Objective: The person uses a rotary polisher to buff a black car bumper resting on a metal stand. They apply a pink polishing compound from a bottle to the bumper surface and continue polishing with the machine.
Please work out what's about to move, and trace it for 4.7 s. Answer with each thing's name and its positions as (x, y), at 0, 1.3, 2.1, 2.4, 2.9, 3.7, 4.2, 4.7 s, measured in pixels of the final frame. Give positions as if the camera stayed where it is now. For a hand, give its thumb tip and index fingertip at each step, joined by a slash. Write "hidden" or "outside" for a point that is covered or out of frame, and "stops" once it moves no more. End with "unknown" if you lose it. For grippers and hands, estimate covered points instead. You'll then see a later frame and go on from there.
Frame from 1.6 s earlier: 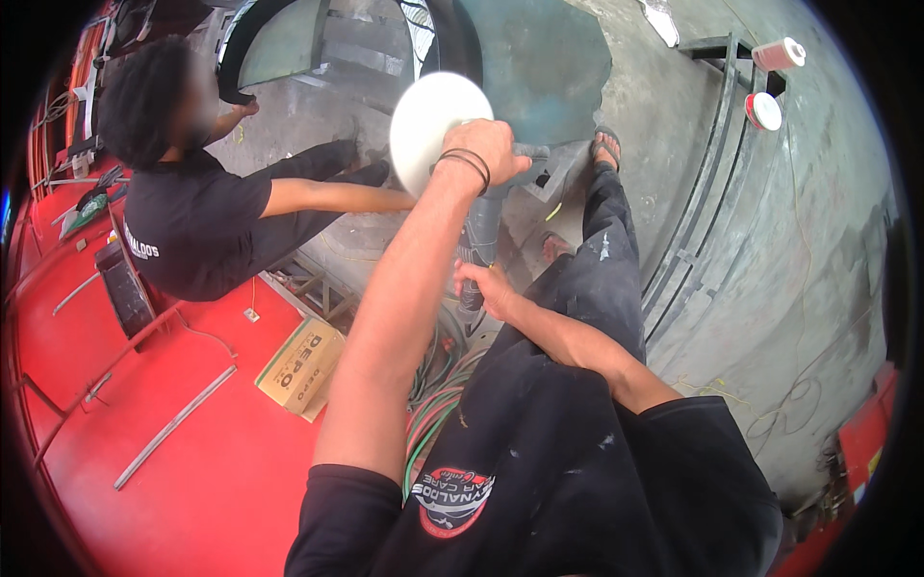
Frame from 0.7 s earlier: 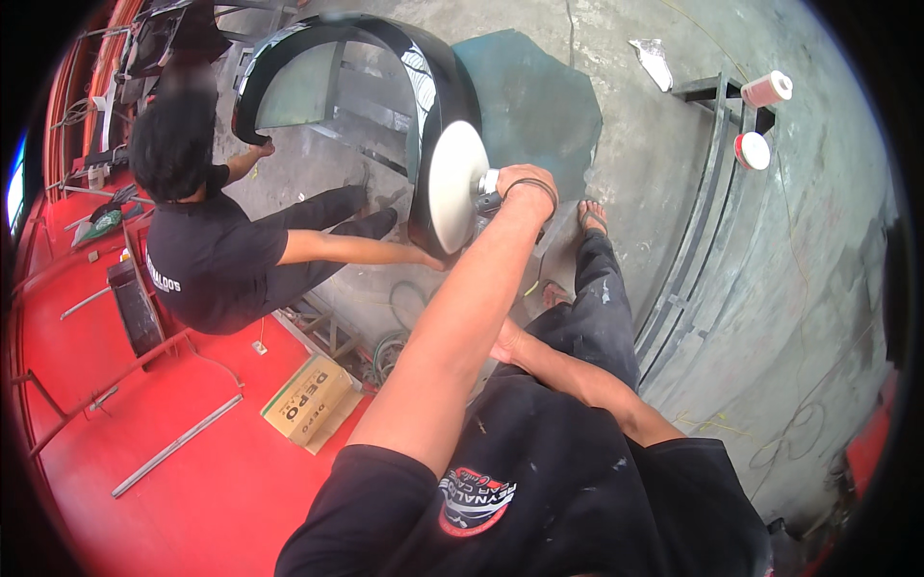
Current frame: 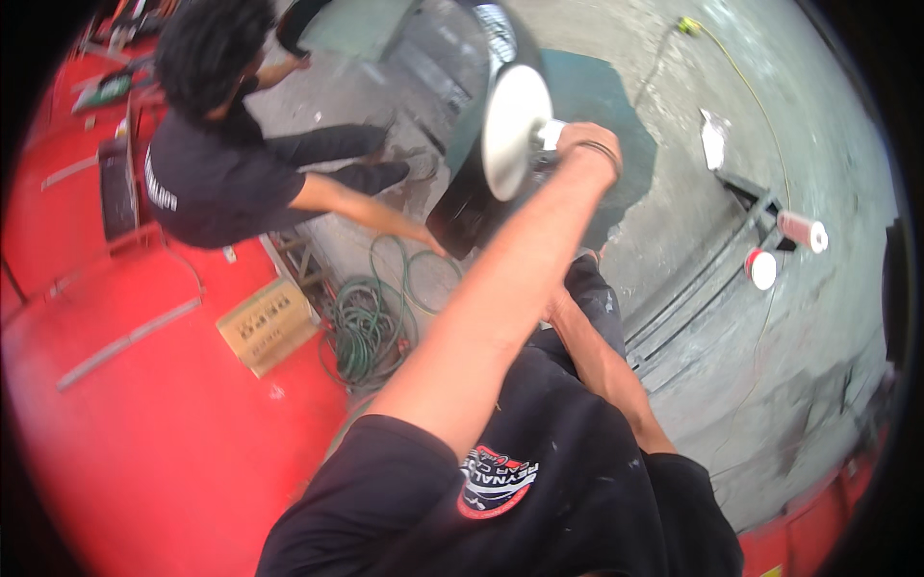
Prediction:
rotary polisher with white pad: (541, 144) (464, 263) (522, 187) (543, 146) (532, 192) (487, 249) (550, 174) (596, 106)
left hand: (604, 164)/(592, 154) (514, 295)/(508, 272) (591, 196)/(567, 179) (618, 144)/(589, 130) (596, 211)/(577, 196) (538, 273)/(528, 255) (600, 186)/(597, 180) (608, 57)/(577, 67)
right hand: (518, 262)/(504, 261) (449, 343)/(441, 331) (519, 302)/(517, 299) (561, 262)/(557, 261) (528, 297)/(516, 294) (472, 348)/(461, 341) (528, 283)/(505, 287) (645, 187)/(644, 188)

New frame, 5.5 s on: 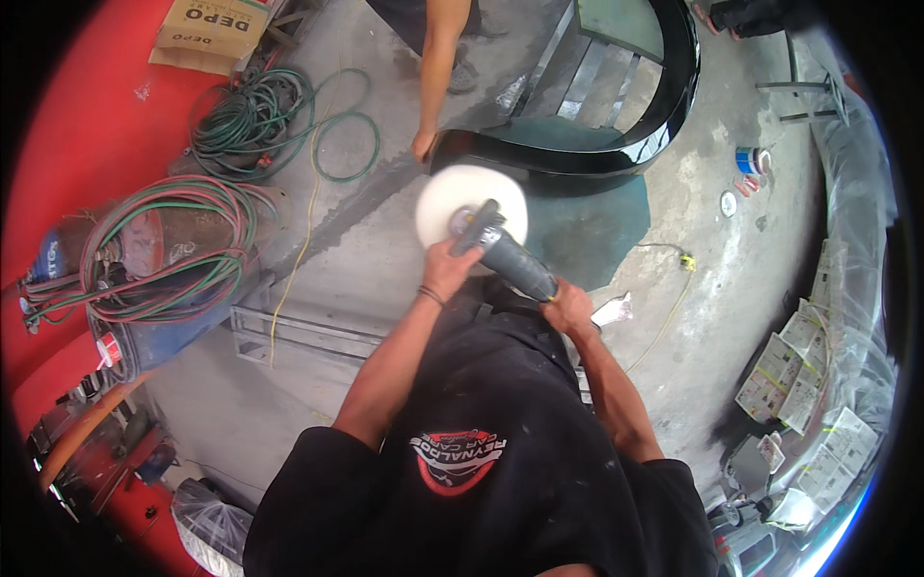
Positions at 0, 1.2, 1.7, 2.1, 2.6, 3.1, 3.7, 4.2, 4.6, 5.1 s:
rotary polisher with white pad: (492, 239) (667, 229) (593, 210) (553, 208) (675, 197) (655, 193) (624, 220) (678, 194) (698, 151) (664, 186)
left hand: (479, 250)/(474, 243) (687, 234)/(668, 227) (602, 199)/(578, 195) (549, 201)/(532, 206) (695, 188)/(674, 188) (676, 186)/(654, 185) (632, 216)/(616, 217) (697, 186)/(676, 188) (714, 138)/(692, 134) (670, 169)/(652, 170)
right hand: (543, 302)/(553, 287) (675, 306)/(678, 307) (629, 283)/(630, 271) (604, 272)/(607, 258) (699, 263)/(700, 257) (684, 255)/(680, 244) (660, 266)/(657, 249) (698, 261)/(696, 253) (707, 223)/(708, 224) (694, 246)/(691, 235)

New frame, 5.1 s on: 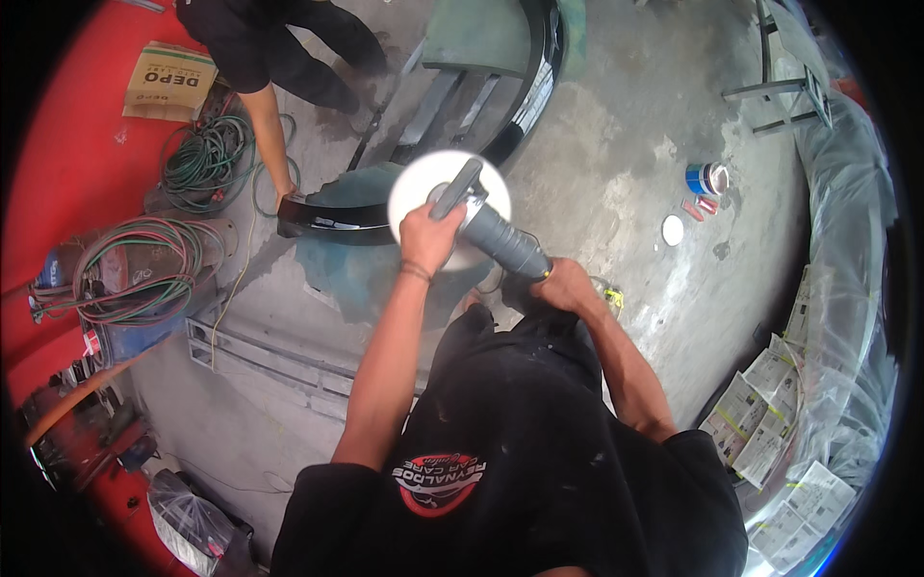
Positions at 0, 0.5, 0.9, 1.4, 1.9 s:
rotary polisher with white pad: (479, 224) (531, 205) (591, 138) (588, 148) (487, 245)
left hand: (463, 207)/(453, 209) (529, 193)/(517, 204) (600, 122)/(579, 128) (599, 137)/(585, 143) (482, 248)/(474, 249)
right hand: (535, 288)/(543, 274) (585, 266)/(588, 252) (636, 206)/(638, 199) (634, 212)/(638, 207) (556, 280)/(554, 261)

